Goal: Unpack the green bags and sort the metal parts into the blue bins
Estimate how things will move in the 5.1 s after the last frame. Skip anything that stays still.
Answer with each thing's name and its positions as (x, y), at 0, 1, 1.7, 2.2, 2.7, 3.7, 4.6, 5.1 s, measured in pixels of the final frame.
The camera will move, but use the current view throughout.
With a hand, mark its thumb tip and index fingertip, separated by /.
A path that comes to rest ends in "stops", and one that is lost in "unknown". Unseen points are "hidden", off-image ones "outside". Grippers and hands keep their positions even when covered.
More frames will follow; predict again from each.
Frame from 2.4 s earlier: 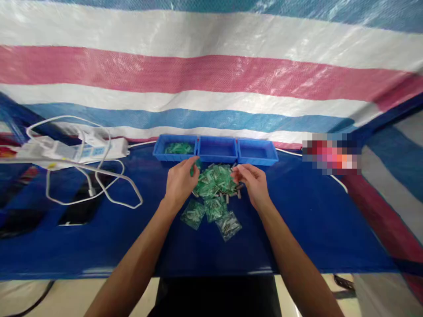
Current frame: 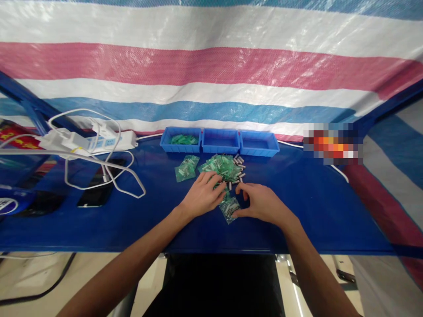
green bag of metal parts: (222, 193) (213, 178) (209, 155) (208, 162) (206, 160) (202, 156) (219, 160) (184, 136)
clear green bag of metal parts: (229, 208) (230, 188) (228, 151) (224, 154) (215, 150) (186, 137) (186, 137) hidden
left hand: (225, 192)/(226, 187) (219, 173)/(213, 174) (208, 148)/(204, 145) (207, 152)/(209, 155) (210, 151)/(209, 158) (206, 152)/(200, 141) (219, 163)/(213, 171) (190, 139)/(198, 148)
right hand: (234, 216)/(238, 197) (226, 195)/(234, 194) (232, 151)/(233, 154) (229, 156)/(230, 156) (228, 157)/(227, 156) (229, 156)/(228, 156) (224, 159)/(226, 161) (230, 155)/(229, 158)

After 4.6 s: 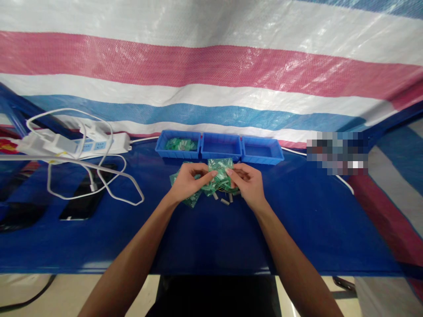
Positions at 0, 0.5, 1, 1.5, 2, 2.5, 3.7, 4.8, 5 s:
green bag of metal parts: (175, 180) (175, 180) (175, 180) (175, 180) (175, 180) (175, 180) (181, 176) (218, 171) (207, 160)
green bag of metal parts: (192, 197) (192, 197) (190, 192) (192, 182) (219, 172) (217, 169) (181, 143) stops
green bag of metal parts: (220, 172) (181, 144) (181, 144) (181, 144) (181, 144) (181, 144) hidden hidden hidden
left hand: (219, 175)/(212, 183) (188, 146)/(196, 155) (194, 199)/(202, 173) (201, 186)/(196, 179) (219, 178)/(217, 176) (217, 173)/(213, 183) (192, 180)/(191, 160) (220, 176)/(211, 186) (207, 160)/(200, 173)
right hand: (225, 171)/(227, 172) (232, 166)/(231, 168) (231, 166)/(230, 169) (230, 167)/(229, 169) (223, 174)/(224, 177) (227, 169)/(226, 169) (233, 164)/(229, 168) (225, 171)/(225, 174) (232, 166)/(227, 170)

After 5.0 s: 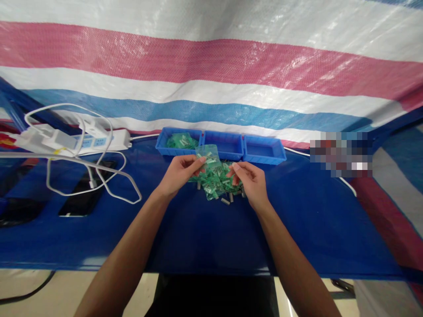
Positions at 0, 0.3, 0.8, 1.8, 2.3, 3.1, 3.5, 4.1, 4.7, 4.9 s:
green bag of metal parts: (208, 158) (180, 141) (180, 141) (180, 141) (180, 141) hidden hidden hidden hidden hidden
green bag of metal parts: (195, 173) (195, 173) (193, 171) (218, 166) (222, 168) (181, 139) stops
left hand: (209, 158)/(201, 172) (195, 149)/(198, 153) (194, 175)/(200, 159) (220, 165)/(210, 163) (226, 173)/(220, 179) (199, 158)/(196, 148) (202, 162)/(200, 155) (203, 196)/(202, 181) stops
right hand: (234, 164)/(229, 168) (233, 164)/(228, 168) (234, 164)/(228, 168) (224, 170)/(229, 170) (227, 169)/(230, 170) (234, 163)/(229, 167) stops

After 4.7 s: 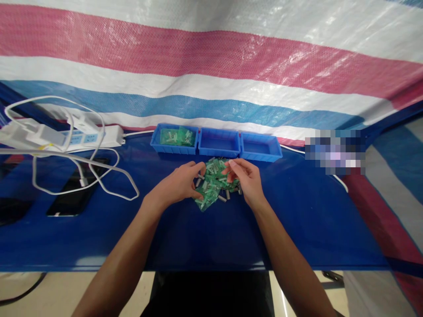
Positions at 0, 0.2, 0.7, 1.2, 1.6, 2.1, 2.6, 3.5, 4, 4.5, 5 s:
green bag of metal parts: (206, 196) (205, 196) (201, 193) (198, 187) (215, 176) (223, 164) (178, 136) stops
green bag of metal parts: (212, 184) (212, 184) (212, 184) (212, 184) (212, 184) (212, 184) (212, 184) (208, 194) (208, 189) (213, 181) (219, 172)
left hand: (203, 198)/(203, 179) (200, 196)/(202, 180) (193, 195)/(196, 179) (197, 182)/(196, 169) (212, 175)/(205, 172) (225, 174)/(219, 181) (178, 138)/(179, 145) (209, 201)/(213, 174) (204, 196)/(214, 170) (207, 188)/(209, 167) (218, 173)/(213, 165)
right hand: (230, 161)/(225, 165) (230, 162)/(225, 165) (230, 162)/(225, 165) (225, 166)/(221, 169) (219, 172)/(215, 166) (228, 165)/(227, 166) (231, 161)/(226, 165) (233, 160)/(227, 164) (232, 160)/(227, 165) (226, 164)/(224, 167) (221, 173)/(222, 174)

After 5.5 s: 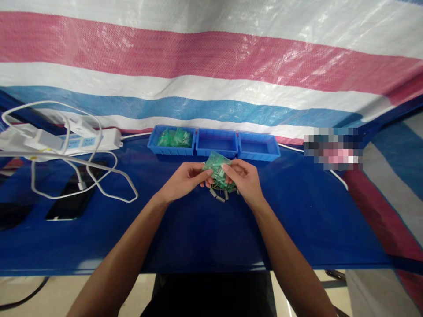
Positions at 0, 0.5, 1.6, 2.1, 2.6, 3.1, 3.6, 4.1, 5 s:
green bag of metal parts: (217, 168) (175, 137) (175, 137) (175, 137) (175, 137) hidden hidden hidden hidden
green bag of metal parts: (212, 170) (212, 170) (212, 169) (217, 171) (210, 154) (175, 137) stops
left hand: (217, 172)/(215, 183) (181, 140)/(187, 147) (211, 168)/(208, 153) (215, 169)/(210, 162) (207, 158)/(205, 167) (172, 141)/(179, 139) (186, 146)/(188, 138) (210, 169)/(215, 164) (217, 169)/(215, 169)
right hand: (223, 166)/(224, 171) (228, 161)/(224, 169) (230, 160)/(227, 167) (219, 170)/(221, 174) (227, 163)/(225, 164) (227, 162)/(224, 165) (228, 162)/(226, 164) (220, 172)/(223, 161) (225, 166)/(229, 163)

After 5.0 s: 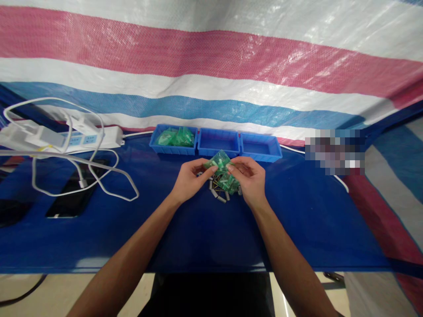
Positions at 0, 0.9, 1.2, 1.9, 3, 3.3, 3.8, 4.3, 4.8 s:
green bag of metal parts: (219, 164) (217, 161) (178, 137) stops
green bag of metal parts: (228, 183) (228, 183) (228, 183) (228, 183) (228, 183) (228, 183) (228, 180) (228, 179) (229, 166)
left hand: (219, 169)/(216, 170) (215, 166)/(212, 174) (188, 144)/(189, 151) (191, 155)/(190, 143) (183, 144)/(186, 136) (185, 147)/(194, 144) (228, 185)/(225, 177) (226, 184)/(226, 171) (221, 171)/(218, 173)
right hand: (227, 167)/(231, 164) (232, 161)/(232, 160) (238, 159)/(235, 159) (237, 159)/(233, 160) (236, 159)/(232, 162) (237, 160)/(233, 162) (232, 168)/(234, 169) (231, 178)/(239, 177) (233, 168)/(239, 167)

